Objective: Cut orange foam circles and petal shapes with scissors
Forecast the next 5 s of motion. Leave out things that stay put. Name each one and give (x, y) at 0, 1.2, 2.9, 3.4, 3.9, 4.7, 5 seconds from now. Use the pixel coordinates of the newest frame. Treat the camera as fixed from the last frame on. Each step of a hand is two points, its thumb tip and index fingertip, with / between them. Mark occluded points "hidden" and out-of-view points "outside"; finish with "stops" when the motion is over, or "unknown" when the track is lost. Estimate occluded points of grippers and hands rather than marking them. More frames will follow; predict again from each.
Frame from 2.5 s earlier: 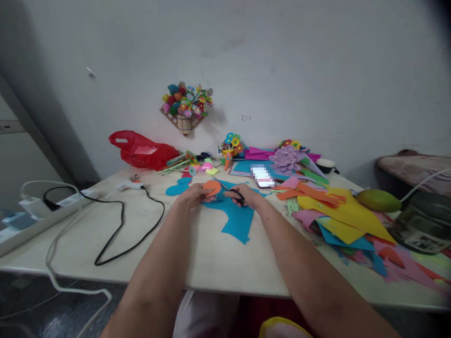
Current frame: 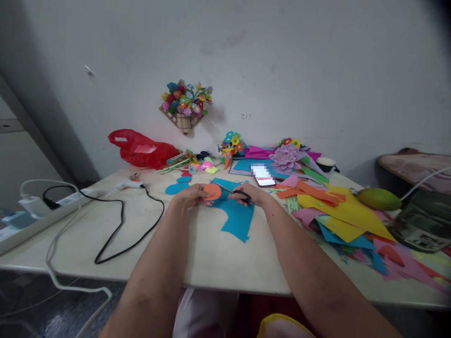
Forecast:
orange foam circle: (212, 192) (212, 194) (213, 182) (212, 180) (217, 179) (230, 179) (229, 180)
blue foam circle: hidden hidden hidden hidden (209, 184) (190, 182) (183, 181)
left hand: (218, 198)/(214, 193) (220, 198)/(219, 192) (217, 182)/(216, 179) (216, 178)/(212, 180) (220, 178)/(214, 184) unknown
right hand: (225, 199)/(234, 200) (222, 201)/(231, 202) (220, 192)/(223, 188) (230, 193)/(231, 189) (226, 186)/(228, 193) (233, 181)/(233, 189) (232, 182)/(232, 190)

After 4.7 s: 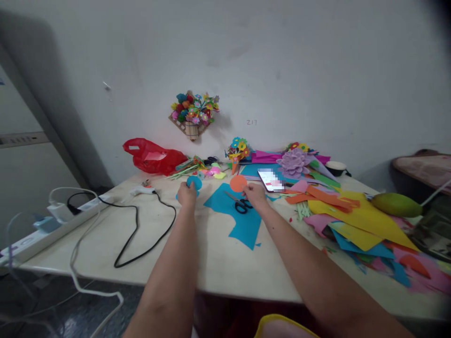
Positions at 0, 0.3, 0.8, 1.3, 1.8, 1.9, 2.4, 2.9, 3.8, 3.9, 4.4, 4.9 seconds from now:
orange foam circle: (238, 184) (238, 186) (224, 188) (184, 185) (187, 185) stops
right hand: (241, 186)/(241, 194) (241, 187)/(241, 195) (228, 190)/(230, 196) (209, 187)/(207, 188) (200, 186)/(201, 185) (201, 186)/(201, 186) (207, 183)/(204, 184) (205, 187)/(201, 188) (198, 190)/(198, 190) (198, 191)/(199, 189) (202, 188)/(202, 186) (203, 187)/(201, 189)

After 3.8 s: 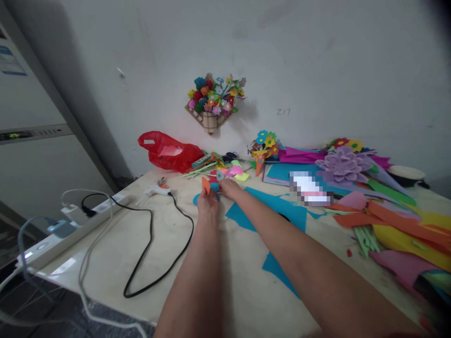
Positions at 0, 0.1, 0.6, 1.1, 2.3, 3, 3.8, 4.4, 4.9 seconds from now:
orange foam circle: (206, 185) (206, 185) (206, 185) (206, 185) (202, 185) (206, 183) (228, 182) (215, 182) (214, 182)
left hand: (205, 188)/(206, 185) (205, 188)/(206, 184) (205, 188)/(205, 183) (205, 188)/(206, 182) (201, 187)/(202, 184) (203, 183)/(205, 179) (225, 175)/(224, 178) (211, 183)/(211, 180) (209, 184)/(211, 181)
right hand: (217, 192)/(216, 190) (216, 192)/(217, 189) (221, 189)/(220, 186) (222, 188)/(220, 189) (218, 192)/(216, 192) (221, 192)/(218, 194) (246, 184)/(242, 186) (230, 190)/(227, 191) (226, 197)/(220, 196)

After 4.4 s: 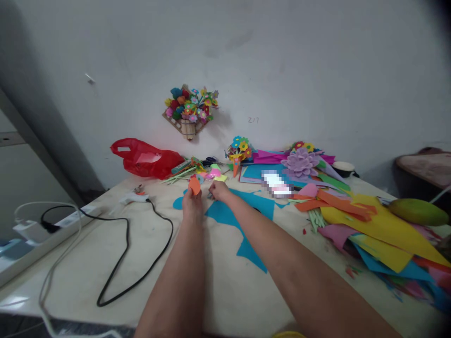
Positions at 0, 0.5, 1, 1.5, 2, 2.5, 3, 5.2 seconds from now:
orange foam circle: (195, 186) (194, 185) (197, 183) (200, 185) (211, 187) (227, 186) (241, 195) (224, 200)
blue foam sheet with cut edges: (242, 220) (242, 220) (242, 220) (242, 220) (242, 220) (242, 220) (242, 220) (256, 221)
left hand: (191, 187)/(191, 184) (190, 188)/(191, 185) (192, 181)/(192, 184) (195, 183)/(195, 183) (206, 180)/(203, 185) (223, 179)/(221, 186) (237, 187)/(227, 189) (222, 191)/(218, 195)
right hand: (210, 193)/(207, 193) (206, 199)/(201, 199) (205, 197)/(198, 197) (209, 194)/(204, 194) (247, 177)/(241, 176) (302, 181)/(298, 179) (242, 187)/(243, 194) (263, 202)/(259, 199)

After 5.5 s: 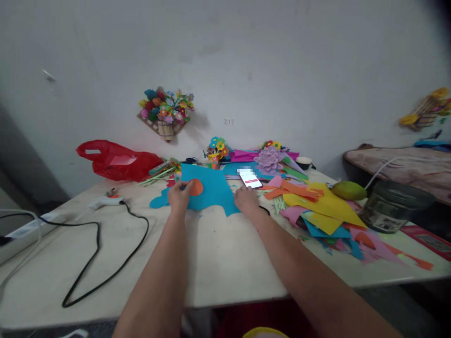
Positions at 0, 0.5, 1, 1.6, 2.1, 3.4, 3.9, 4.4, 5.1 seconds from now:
orange foam circle: (195, 188) (194, 180) (201, 177) (206, 193) (212, 200) (209, 196) (212, 197) (217, 197) (215, 193)
blue foam sheet with cut edges: (211, 189) (203, 186) (204, 180) (198, 189) (198, 189) (194, 188) (198, 189) (202, 187) (203, 187)
left hand: (192, 181)/(190, 186) (189, 174)/(186, 179) (195, 172)/(191, 176) (205, 187)/(201, 191) (211, 193)/(207, 194) (206, 192)/(211, 190) (212, 188)/(206, 191) (217, 186)/(208, 189) (211, 185)/(209, 188)
right hand: (234, 192)/(235, 193) (224, 198)/(229, 188) (223, 201)/(224, 198) (222, 199)/(223, 196) (220, 200)/(220, 195) (219, 200)/(215, 199) (221, 184)/(224, 193) (216, 188)/(226, 191) (219, 187)/(224, 193)

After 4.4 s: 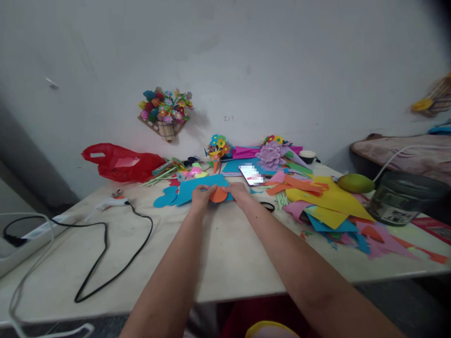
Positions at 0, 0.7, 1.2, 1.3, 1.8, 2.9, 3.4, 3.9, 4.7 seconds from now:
blue foam sheet with cut edges: (204, 185) (205, 185) (209, 186) (210, 185) (209, 185) (209, 186) (208, 185) (209, 185) (213, 188)
left hand: (219, 184)/(209, 187) (212, 183)/(210, 186) (209, 176)/(209, 187) (209, 178)/(211, 188) (222, 189)/(214, 191) (204, 175)/(210, 186) (223, 186)/(215, 190) (224, 184)/(216, 189) (217, 175)/(213, 184)

